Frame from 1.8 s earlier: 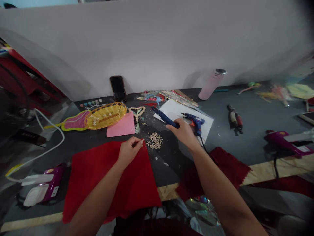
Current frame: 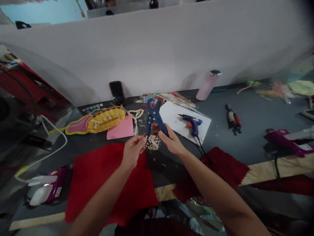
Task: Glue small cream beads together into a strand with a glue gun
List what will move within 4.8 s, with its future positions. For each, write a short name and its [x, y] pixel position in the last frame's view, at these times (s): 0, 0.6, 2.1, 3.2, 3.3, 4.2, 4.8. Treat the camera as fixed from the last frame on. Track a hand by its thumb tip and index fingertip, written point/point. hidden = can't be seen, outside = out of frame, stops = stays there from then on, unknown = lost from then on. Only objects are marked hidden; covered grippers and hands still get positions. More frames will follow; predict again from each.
blue cutting pliers: [155, 114] [157, 124] [141, 138] stops
thin wooden stick: [145, 138] [134, 130] hidden hidden hidden hidden [124, 136]
left hand: [145, 139]/[146, 142] [136, 133]/[137, 131] [129, 135]/[129, 136] stops
right hand: [159, 133]/[155, 125] [155, 142]/[157, 121] [148, 147]/[146, 133] stops

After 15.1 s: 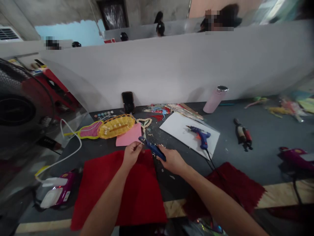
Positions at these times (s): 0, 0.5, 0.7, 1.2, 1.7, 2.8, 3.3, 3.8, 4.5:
blue cutting pliers: [153, 148] [152, 145] [152, 143] [153, 143] [148, 144] [152, 139] [159, 134] [161, 137] [166, 135]
thin wooden stick: [139, 145] [140, 145] [141, 143] [142, 143] [139, 145] [140, 143] [148, 148] [147, 148] [145, 148]
left hand: [141, 145]/[142, 149] [142, 145]/[144, 147] [143, 144]/[146, 144] [143, 143]/[145, 148] [144, 145]/[146, 148] [143, 143]/[147, 146] [150, 150]/[150, 144] unknown
right hand: [158, 157]/[156, 147] [159, 156]/[156, 146] [159, 156]/[156, 147] [160, 155]/[157, 150] [159, 158]/[156, 146] [161, 149]/[162, 142] [164, 146]/[164, 141] [163, 148]/[164, 140] [169, 145]/[171, 136]

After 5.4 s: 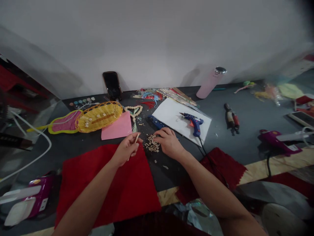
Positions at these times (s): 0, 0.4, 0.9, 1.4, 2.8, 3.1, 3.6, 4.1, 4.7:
thin wooden stick: [134, 143] [138, 144] [139, 143] [139, 149] [139, 160] [136, 159] [138, 157] stops
left hand: [140, 144]/[141, 134] [141, 145]/[144, 139] [141, 144]/[143, 137] [144, 146]/[148, 141] [145, 145]/[145, 150] [147, 147]/[145, 150] [147, 147]/[145, 151] [147, 147]/[146, 152] [147, 147]/[148, 152]
right hand: [161, 141]/[153, 141] [159, 141]/[152, 141] [155, 142]/[153, 143] [153, 140]/[150, 142] [150, 145]/[147, 147] [150, 145]/[147, 146] [150, 148]/[148, 149] [150, 146]/[148, 148] [148, 147]/[144, 147]

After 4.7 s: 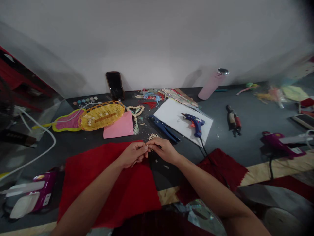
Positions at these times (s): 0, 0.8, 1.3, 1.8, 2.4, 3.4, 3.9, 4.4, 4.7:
thin wooden stick: [139, 155] [140, 155] [143, 150] [132, 149] [145, 147] stops
left hand: [148, 146]/[149, 152] [149, 146]/[148, 147] [149, 146]/[147, 149] [139, 137]/[138, 140] [146, 148]/[148, 149] [149, 149]/[150, 153] [148, 150]/[151, 151] stops
right hand: [150, 146]/[145, 146] [150, 145]/[149, 145] [150, 145]/[148, 146] [164, 134]/[163, 128] [153, 147]/[150, 144] [152, 149]/[146, 148] [152, 149]/[146, 147] [151, 149]/[146, 147] [151, 148]/[149, 147]

